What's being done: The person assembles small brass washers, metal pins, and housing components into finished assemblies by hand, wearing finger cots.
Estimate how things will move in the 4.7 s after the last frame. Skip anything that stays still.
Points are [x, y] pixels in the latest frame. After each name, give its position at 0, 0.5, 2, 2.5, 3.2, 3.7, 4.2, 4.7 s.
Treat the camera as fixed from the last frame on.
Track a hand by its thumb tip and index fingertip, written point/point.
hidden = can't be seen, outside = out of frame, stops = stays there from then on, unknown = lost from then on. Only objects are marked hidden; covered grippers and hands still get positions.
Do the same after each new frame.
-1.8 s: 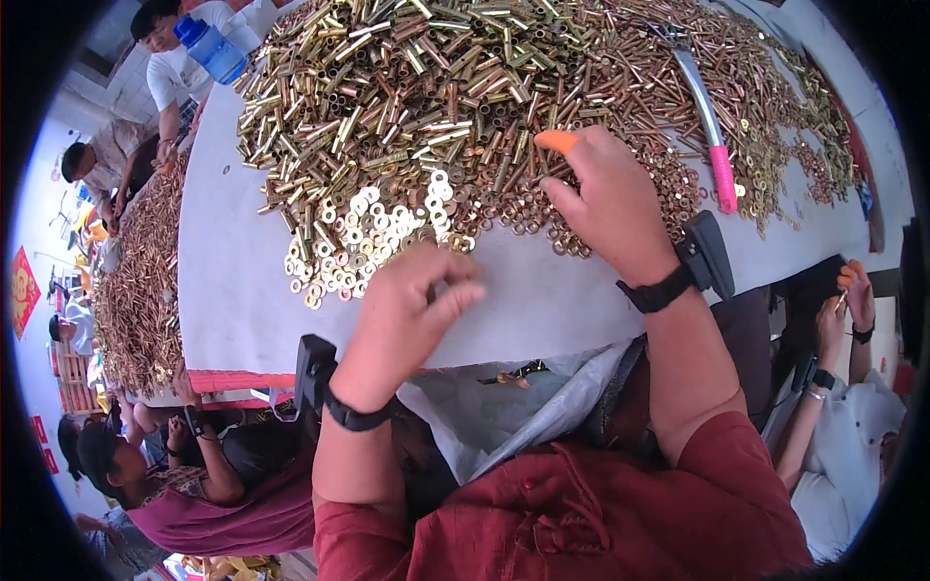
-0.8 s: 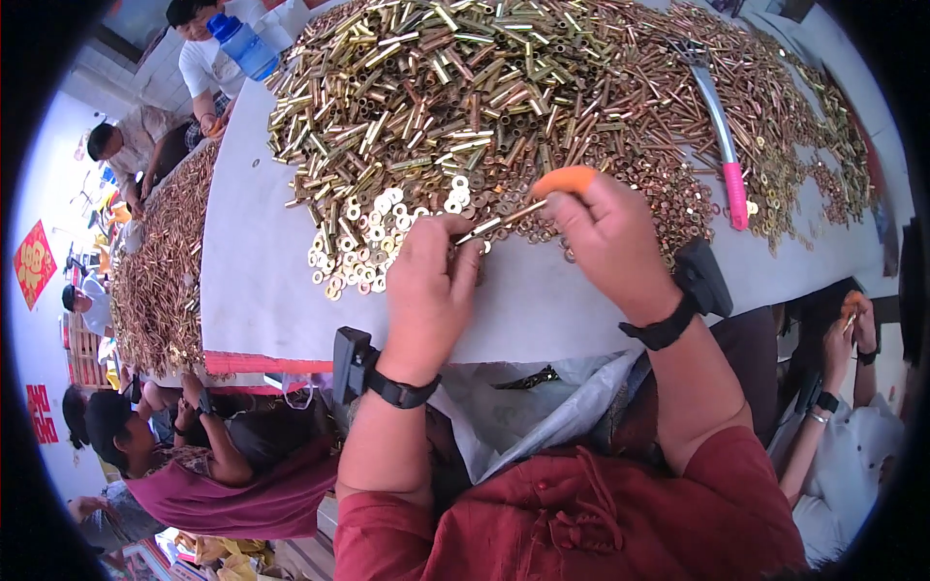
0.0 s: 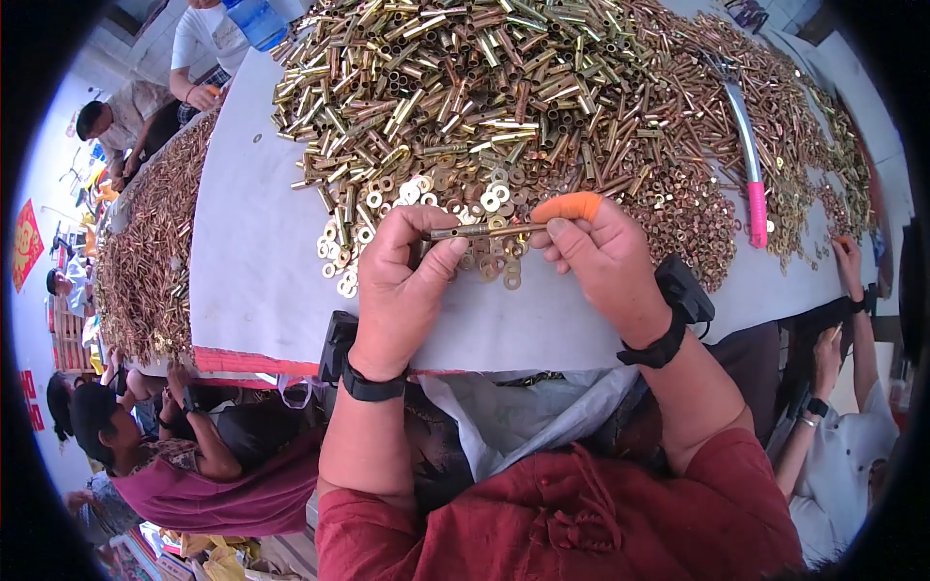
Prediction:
brass anchor sleeve: [459, 231] [465, 240] [482, 267] [461, 262] [458, 263] [476, 266] stops
threaded metal pin: [519, 228] [502, 242] [499, 258] hidden hidden [493, 260] [498, 264] [502, 265]
small brass washer: hidden hidden [513, 254] [486, 265] [485, 266] [503, 260] stops
small hex nut: hidden hidden hidden hidden [557, 249] [540, 251] [514, 260] [515, 259]
left hand: [461, 240]/[449, 227] [474, 249]/[464, 229] [494, 272]/[487, 261] [480, 260]/[476, 257] [475, 261]/[472, 257] [492, 273]/[488, 266] [499, 280]/[490, 267] [498, 280]/[491, 268]
right hand: [554, 223]/[536, 214] [527, 246]/[511, 225] [523, 247]/[515, 232] [551, 236]/[544, 211] [557, 262]/[564, 242] [551, 260]/[548, 239] [528, 265]/[516, 244] [526, 266]/[519, 246]

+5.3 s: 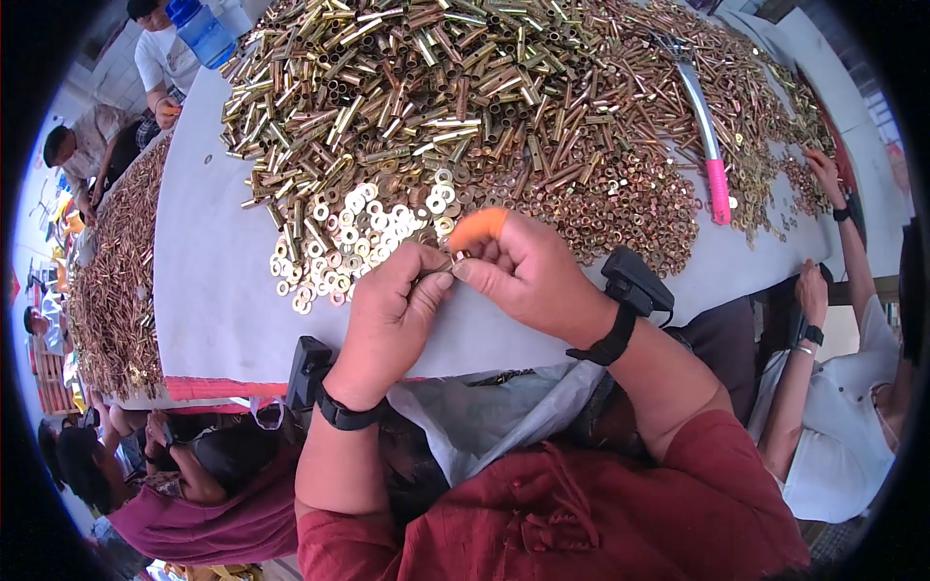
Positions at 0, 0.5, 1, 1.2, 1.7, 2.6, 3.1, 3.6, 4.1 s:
brass anchor sleeve: hidden hidden hidden hidden hidden [432, 246] [399, 231] [412, 254] [412, 255]
threaded metal pin: hidden hidden hidden hidden hidden hidden [497, 223] [458, 259] [459, 250]
left hand: [451, 280]/[444, 275] [443, 268]/[439, 267] [442, 264]/[438, 262] [445, 273]/[444, 271] [480, 301]/[480, 281] [441, 256]/[443, 253] [402, 247]/[396, 226] [415, 268]/[403, 251] [419, 268]/[417, 243]
right hand: [458, 262]/[466, 250] [479, 231]/[470, 239] [474, 237]/[462, 237] [477, 248]/[469, 242] [546, 175]/[546, 154] [466, 251]/[453, 229] [510, 225]/[499, 208] [461, 278]/[458, 257] [482, 266]/[484, 246]

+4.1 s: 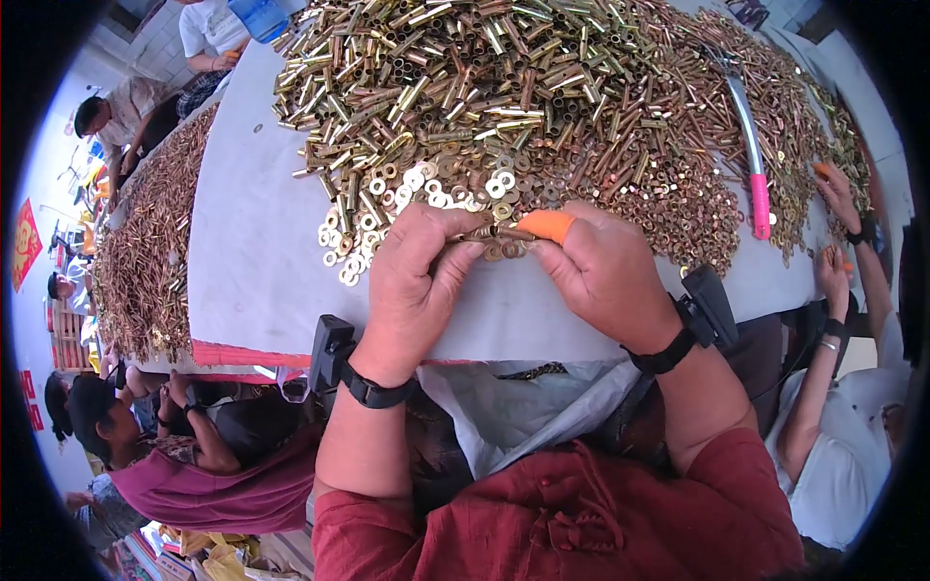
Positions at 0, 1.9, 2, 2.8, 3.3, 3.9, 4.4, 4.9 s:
brass anchor sleeve: [469, 235] [478, 263] [478, 264] [483, 260] [490, 268] [478, 253] stops
threaded metal pin: [516, 235] [506, 253] [505, 254] [507, 253] [508, 266] hidden hidden hidden
left hand: [475, 249]/[476, 223] [507, 267]/[505, 256] [506, 266]/[503, 256] [506, 267]/[499, 255] [508, 275]/[500, 266] [498, 258]/[489, 256] stops
right hand: [538, 253]/[540, 233] [527, 255]/[524, 228] [530, 254]/[526, 227] [539, 249]/[535, 228] [522, 265]/[528, 246] [533, 226]/[523, 241] [536, 227]/[517, 229] [521, 250]/[508, 230]

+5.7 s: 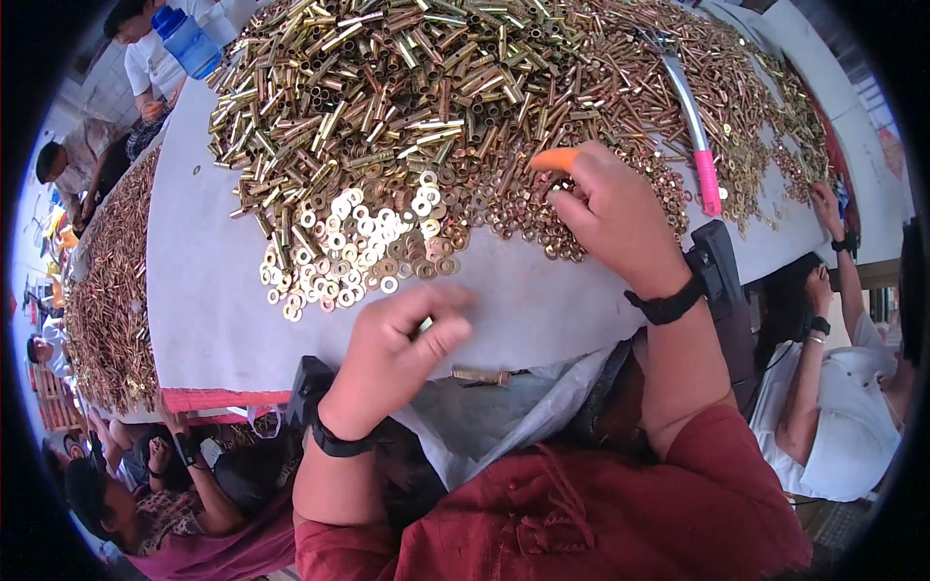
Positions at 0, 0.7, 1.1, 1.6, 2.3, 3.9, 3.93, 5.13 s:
brass anchor sleeve: [424, 324] [413, 279] [379, 265] [388, 257] [362, 263] [403, 279] [405, 279] [420, 283]
threaded metal pin: hidden [461, 247] [419, 293] [444, 262] [389, 276] hidden hidden [437, 275]
left hand: [457, 325]/[458, 296] [413, 271]/[386, 208] [370, 260]/[362, 215] [367, 254]/[375, 231] [358, 249]/[382, 247] [428, 286]/[427, 274] [427, 285]/[427, 274] [436, 293]/[431, 278]
right hand: [550, 198]/[539, 174] [475, 241]/[447, 218] [431, 308]/[408, 284] [445, 279]/[443, 249] [449, 275]/[466, 246] [488, 251]/[482, 228] [502, 238]/[497, 214] [459, 276]/[454, 254]

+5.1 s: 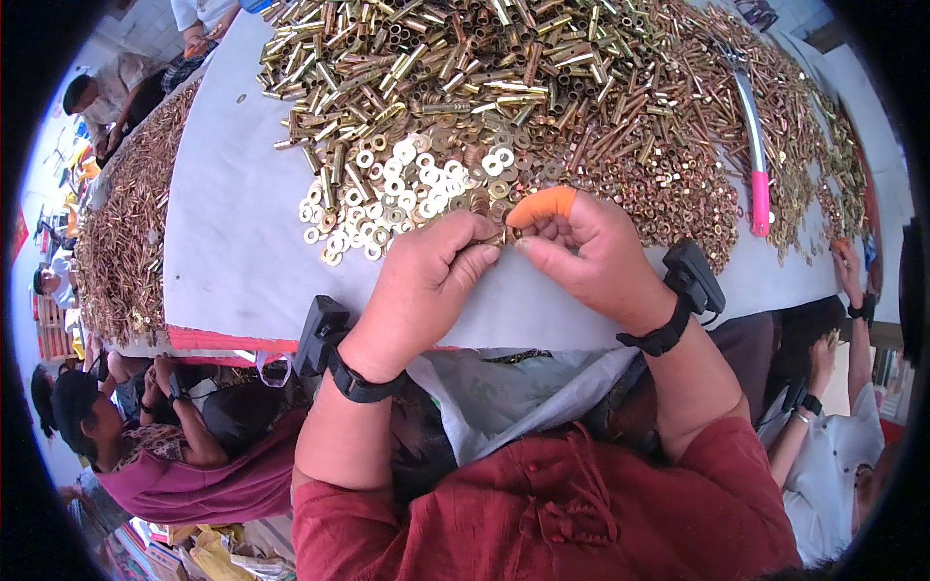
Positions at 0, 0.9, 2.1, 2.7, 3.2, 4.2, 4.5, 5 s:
brass anchor sleeve: [477, 244] [492, 245] [471, 247] [490, 251] [468, 243] [503, 314] [473, 342] hidden
threaded metal pin: [496, 240] [506, 240] [491, 242] [503, 249] [507, 274] [516, 325] hidden hidden
small brass washer: [506, 235] [514, 237] [500, 239] [510, 248] [491, 237] [522, 328] hidden hidden
small hex nut: [516, 234] [520, 235] [506, 238] [518, 247] [499, 235] [527, 332] hidden hidden
left hand: [492, 257]/[489, 242] [496, 258]/[492, 245] [491, 256]/[485, 244] [498, 258]/[490, 247] [489, 246]/[482, 242] [494, 294]/[494, 269] [344, 195]/[322, 175] [346, 156]/[341, 149]
right hand: [521, 244]/[518, 221] [522, 248]/[520, 229] [515, 232]/[502, 219] [517, 230]/[519, 226] [528, 217]/[519, 225] [552, 250]/[548, 235] [560, 255]/[560, 245] [559, 250]/[558, 242]

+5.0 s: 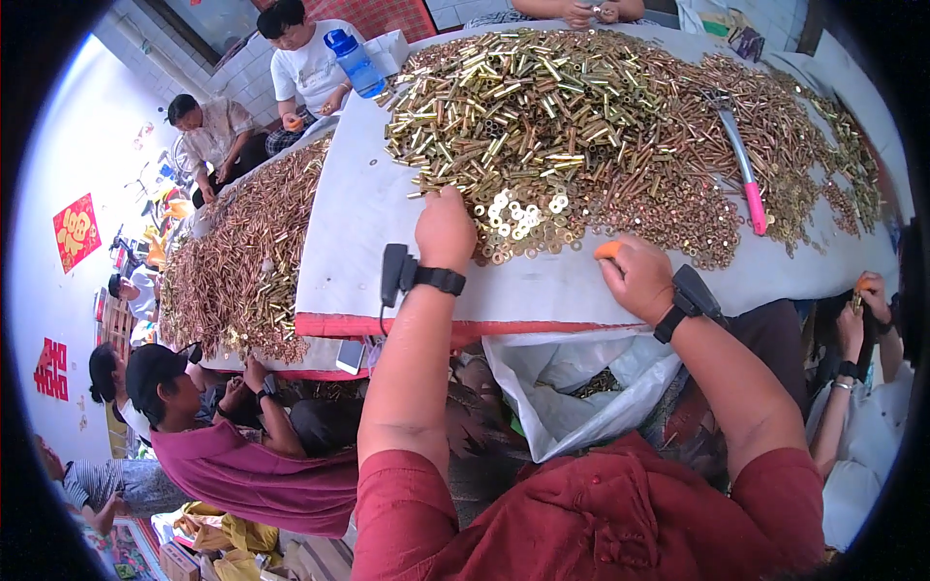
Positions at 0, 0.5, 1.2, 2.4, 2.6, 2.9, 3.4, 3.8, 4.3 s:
handful of brass sleeves: hidden [400, 200] [421, 195] [386, 188] [376, 194] [376, 207] [413, 210] [364, 182] [394, 187]
left hand: [453, 208]/[449, 204] [403, 201]/[406, 194] [429, 203]/[422, 192] [400, 191]/[391, 180] [390, 190]/[385, 184] [395, 202]/[395, 193] [413, 220]/[414, 197] [379, 182]/[376, 175] [398, 195]/[397, 181]

